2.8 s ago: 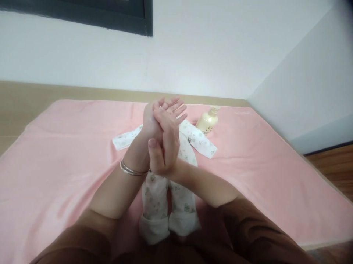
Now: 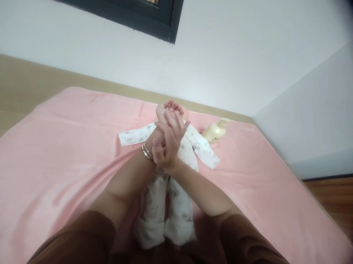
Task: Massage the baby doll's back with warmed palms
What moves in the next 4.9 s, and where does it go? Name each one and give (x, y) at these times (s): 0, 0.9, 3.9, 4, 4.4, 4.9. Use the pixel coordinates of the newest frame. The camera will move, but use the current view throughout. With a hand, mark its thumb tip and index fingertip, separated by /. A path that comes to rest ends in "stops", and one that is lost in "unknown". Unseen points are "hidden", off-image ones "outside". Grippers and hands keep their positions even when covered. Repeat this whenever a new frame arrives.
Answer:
baby doll in white patterned pajamas: (184, 153) (184, 153) (184, 153) (184, 153) (174, 153) (176, 151)
left hand: (169, 101)/(169, 102) (183, 101)/(184, 105) (201, 106)/(200, 96) unknown
right hand: (155, 140)/(153, 125) (133, 152)/(142, 161) (184, 110)/(184, 99) (174, 116)/(172, 106) (172, 128)/(165, 119) (183, 130)/(187, 123)

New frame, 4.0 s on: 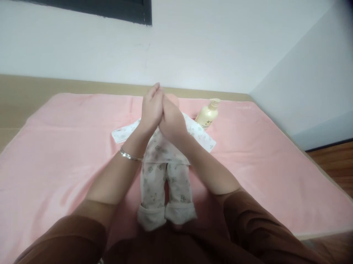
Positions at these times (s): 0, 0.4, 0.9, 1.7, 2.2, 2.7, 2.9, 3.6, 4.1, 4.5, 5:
right hand: (158, 106)/(156, 96) (161, 119)/(155, 111) (174, 119)/(178, 111) (163, 131)/(161, 119) (167, 125)/(170, 114) (173, 117)/(175, 109) (167, 124)/(171, 115) (167, 128)/(169, 119) (168, 121)/(172, 111) (166, 121)/(169, 112) (165, 126)/(164, 115)

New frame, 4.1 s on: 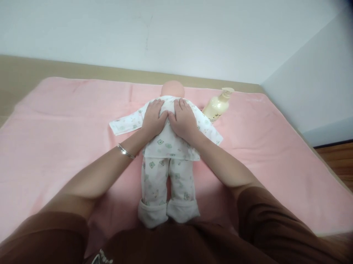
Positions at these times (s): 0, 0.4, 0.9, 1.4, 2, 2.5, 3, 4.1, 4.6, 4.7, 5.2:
left hand: (166, 111)/(166, 102) (166, 112)/(165, 104) (162, 107)/(164, 101) (168, 115)/(170, 104) (169, 117)/(170, 104) (167, 110)/(165, 101) (169, 118)/(170, 105) (169, 112)/(170, 103) (173, 114)/(172, 104) (169, 111)/(169, 102) (173, 120)/(173, 107)
right hand: (170, 113)/(176, 101) (169, 113)/(172, 103) (167, 118)/(167, 105) (174, 111)/(177, 102) (174, 110)/(178, 102) (172, 111)/(176, 99) (173, 111)/(176, 100) (172, 113)/(175, 102) (174, 108)/(178, 99) (172, 111)/(177, 101) (175, 107)/(180, 98)

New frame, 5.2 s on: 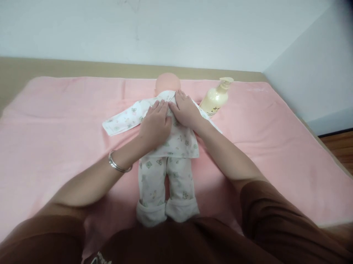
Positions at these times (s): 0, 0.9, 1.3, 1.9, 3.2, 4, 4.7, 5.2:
left hand: (168, 116)/(168, 102) (163, 108)/(161, 97) (165, 111)/(167, 99) (167, 111)/(166, 100) (167, 109)/(164, 98) (161, 105)/(160, 97) unknown
right hand: (170, 102)/(176, 92) (168, 105)/(170, 93) (168, 107)/(169, 95) (169, 104)/(172, 94) (168, 104)/(175, 92) (168, 106)/(169, 91) (164, 110)/(157, 99) (165, 107)/(157, 96)

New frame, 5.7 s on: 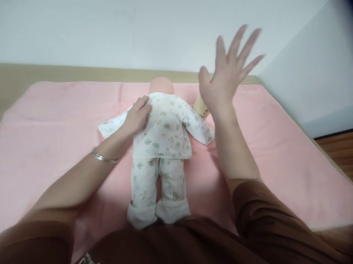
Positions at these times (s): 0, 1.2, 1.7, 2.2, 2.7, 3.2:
left hand: (151, 103)/(153, 97) (180, 93)/(187, 83) (141, 60)/(155, 51) unknown
right hand: (204, 70)/(218, 38) (209, 76)/(206, 88) unknown

